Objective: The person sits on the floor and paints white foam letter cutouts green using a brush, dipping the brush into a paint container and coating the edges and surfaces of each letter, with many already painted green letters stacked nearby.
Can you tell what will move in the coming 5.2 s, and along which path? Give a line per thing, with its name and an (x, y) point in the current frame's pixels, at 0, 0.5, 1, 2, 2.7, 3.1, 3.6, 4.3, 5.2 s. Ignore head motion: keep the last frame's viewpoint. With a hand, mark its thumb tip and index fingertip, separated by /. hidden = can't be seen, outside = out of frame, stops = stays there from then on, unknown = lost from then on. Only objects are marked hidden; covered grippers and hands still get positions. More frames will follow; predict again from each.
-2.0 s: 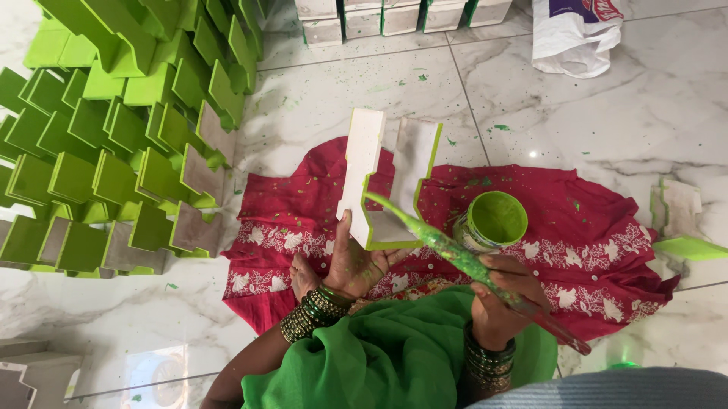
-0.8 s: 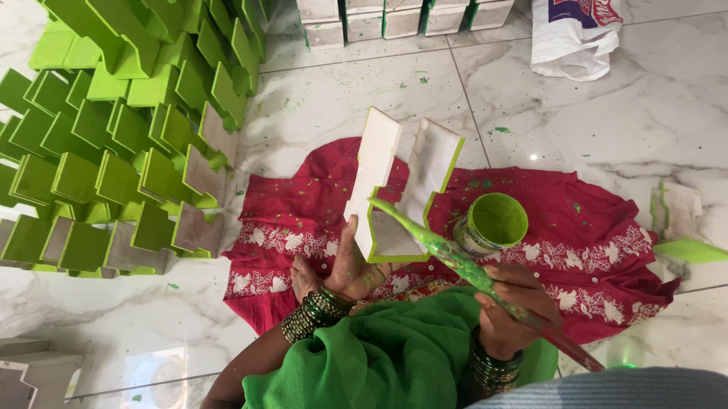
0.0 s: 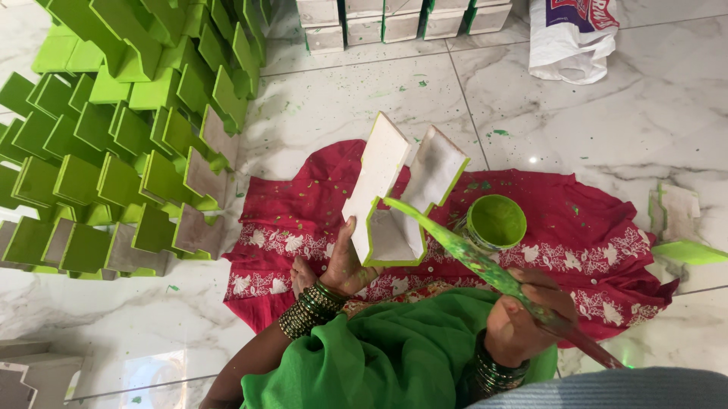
white U-shaped foam cutout with green edges: (402, 197) (405, 199) (406, 203) (408, 206) (394, 194) (373, 181) (348, 173) (334, 167) (326, 165)
long paintbrush with red handle: (500, 279) (502, 277) (516, 271) (519, 273) (517, 274) (454, 295) (442, 295) (431, 301) (454, 286)
left hand: (350, 219)/(382, 218) (353, 224)/(386, 220) (354, 227)/(384, 223) (355, 227)/(383, 225) (344, 221)/(373, 215) (326, 210)/(365, 204) (309, 203)/(356, 195) (299, 203)/(355, 196) (292, 200)/(350, 191)
right hand: (510, 298)/(538, 293) (517, 298)/(544, 294) (531, 296)/(558, 292) (538, 301)/(568, 300) (535, 301)/(566, 300) (447, 309)/(472, 303) (435, 310)/(457, 301) (431, 323)/(443, 311) (448, 298)/(461, 294)

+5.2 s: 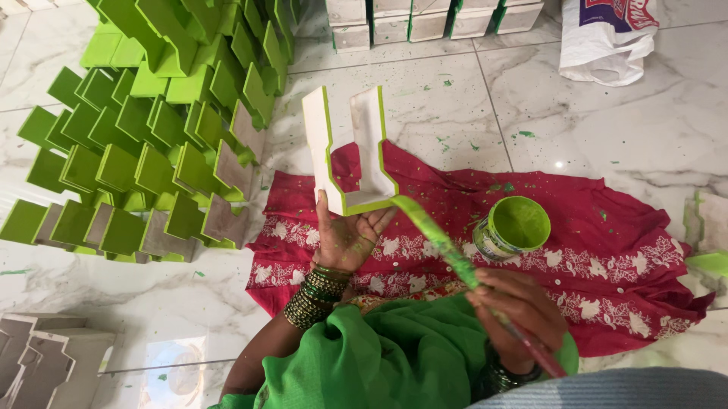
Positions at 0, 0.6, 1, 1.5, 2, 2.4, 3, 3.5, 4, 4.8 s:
white U-shaped foam cutout with green edges: (351, 159) (371, 166) (381, 192) (385, 203) (382, 205) (388, 208) (374, 207) (373, 209) (357, 206) (371, 220)
long paintbrush with red handle: (474, 282) (603, 276) (571, 243) (551, 230) (609, 252) (632, 265) (640, 278) (641, 279) (643, 270) (600, 249)
left hand: (317, 192)/(373, 186) (338, 205)/(361, 193) (366, 227)/(372, 219) (366, 236)/(370, 232) (363, 237)/(365, 237) (365, 251)/(372, 237) (354, 245)/(362, 223) (348, 243)/(362, 219) (339, 240)/(359, 223) (331, 221)/(357, 213)
right hand: (468, 294)/(482, 290) (572, 257)/(593, 255) (555, 236)/(569, 232) (537, 225)/(545, 221) (593, 246)/(616, 246) (617, 258)/(642, 261) (622, 274)/(640, 274) (639, 276)/(650, 273) (656, 276)/(664, 272) (630, 263)/(632, 258)

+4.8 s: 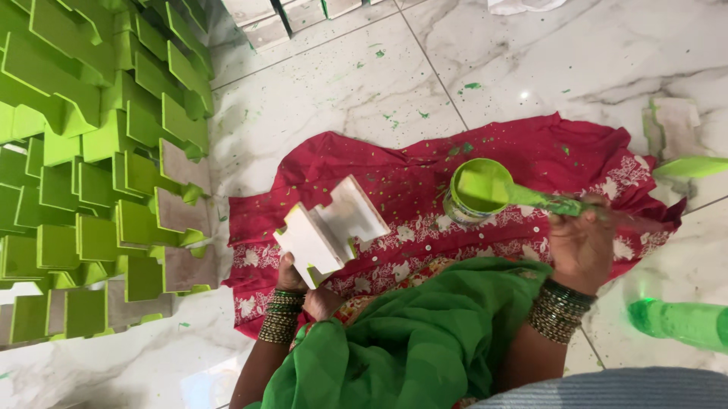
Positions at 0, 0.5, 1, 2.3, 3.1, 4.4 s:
white U-shaped foam cutout with green edges: (330, 231) (344, 246) (342, 252) (339, 256) (335, 253) (333, 250)
long paintbrush with red handle: (557, 204) (470, 200) (451, 202) (455, 202) (455, 208) (454, 216)
left hand: (287, 248)/(315, 227) (300, 246)/(320, 248) (296, 250)/(318, 251) (295, 250)/(311, 253) (293, 251)/(316, 253) (301, 255)/(318, 248)
right hand: (589, 213)/(590, 206) (496, 195)/(493, 184) (471, 195)/(468, 185) (473, 195)/(470, 187) (473, 200)/(470, 192) (472, 211)/(470, 203)

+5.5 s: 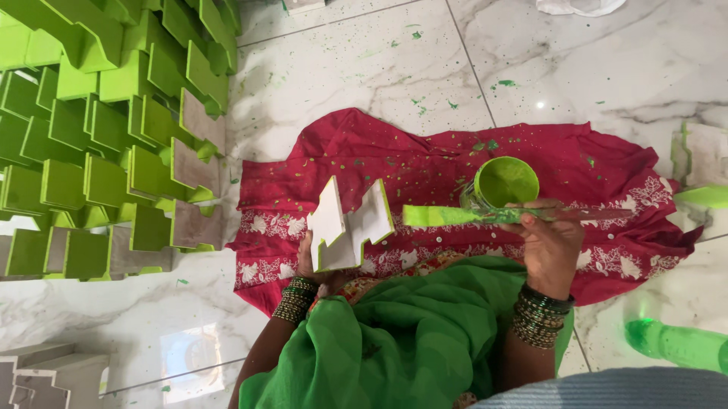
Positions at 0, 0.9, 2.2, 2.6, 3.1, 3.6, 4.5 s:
white U-shaped foam cutout with green edges: (348, 226) (346, 223) (343, 223) (343, 223) (359, 210) (363, 194) (319, 187)
long paintbrush with red handle: (512, 215) (529, 216) (493, 226) (493, 222) (542, 223) (586, 206) (512, 260)
left hand: (343, 247)/(328, 226) (306, 223)/(333, 218) (302, 221)/(334, 215) (303, 221)/(333, 215) (332, 234)/(333, 213) (357, 225)/(307, 189) (337, 233)/(328, 217)
right hand: (528, 216)/(529, 206) (548, 211)/(548, 207) (499, 228)/(499, 216) (497, 225)/(498, 211) (561, 226)/(557, 216) (609, 236)/(615, 234) (525, 284)/(539, 266)

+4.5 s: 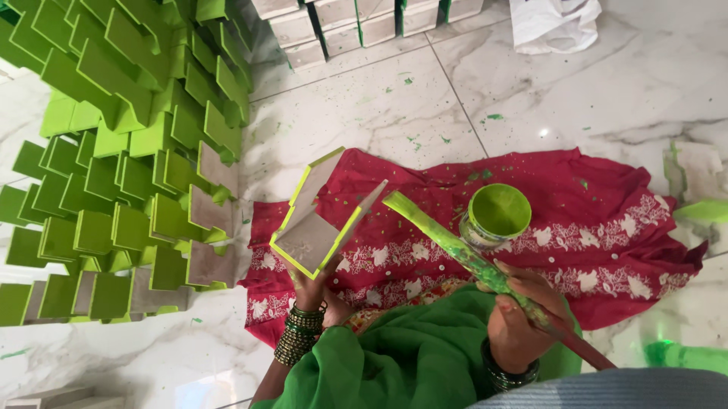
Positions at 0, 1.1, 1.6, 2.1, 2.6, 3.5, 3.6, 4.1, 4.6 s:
white U-shaped foam cutout with green edges: (321, 222) (324, 222) (326, 221) (323, 222) (330, 219) (332, 230) stops
long paintbrush with red handle: (491, 276) (509, 287) (574, 237) (530, 219) (540, 221) (564, 261) (546, 271) (523, 276) (526, 277)
left hand: (339, 264)/(330, 249) (341, 261)/(324, 246) (340, 262)/(293, 238) (337, 265)/(278, 240) (343, 259)/(293, 233) (337, 264)/(292, 248) (336, 265)/(294, 246) (335, 265)/(304, 245) (335, 264)/(293, 250)
right hand: (504, 298)/(517, 280) (505, 293)/(517, 277) (551, 228)/(565, 221) (516, 215)/(526, 209) (523, 215)/(536, 211) (594, 281)/(602, 269) (573, 298)/(587, 279) (539, 301)/(556, 287) (543, 300)/(560, 287)

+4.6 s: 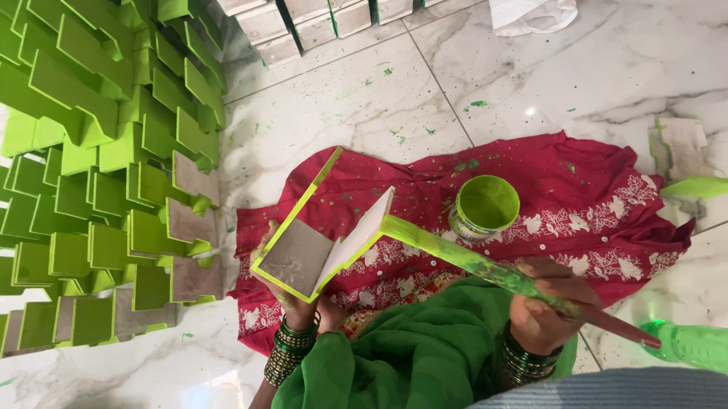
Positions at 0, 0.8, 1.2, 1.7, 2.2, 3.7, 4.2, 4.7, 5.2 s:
white U-shaped foam cutout with green edges: (320, 236) (319, 236) (320, 235) (318, 235) (316, 236) (348, 236) (346, 233) (306, 227) (335, 226)
long paintbrush with red handle: (515, 279) (517, 275) (513, 269) (520, 260) (530, 259) (454, 288) (449, 295) (401, 313) (375, 314)
left hand: (323, 272)/(277, 262) (327, 271)/(282, 255) (325, 277)/(299, 258) (327, 274)/(274, 258) (324, 277)/(281, 258) (321, 267)/(319, 265) (321, 264)/(317, 265) (280, 265)/(318, 230) (321, 260)/(326, 260)
right hand: (533, 304)/(551, 288) (532, 294)/(549, 278) (518, 284)/(538, 268) (517, 270)/(533, 256) (521, 264)/(537, 251) (458, 310)/(481, 296) (453, 311)/(471, 296) (407, 332)/(415, 317) (369, 328)/(378, 315)

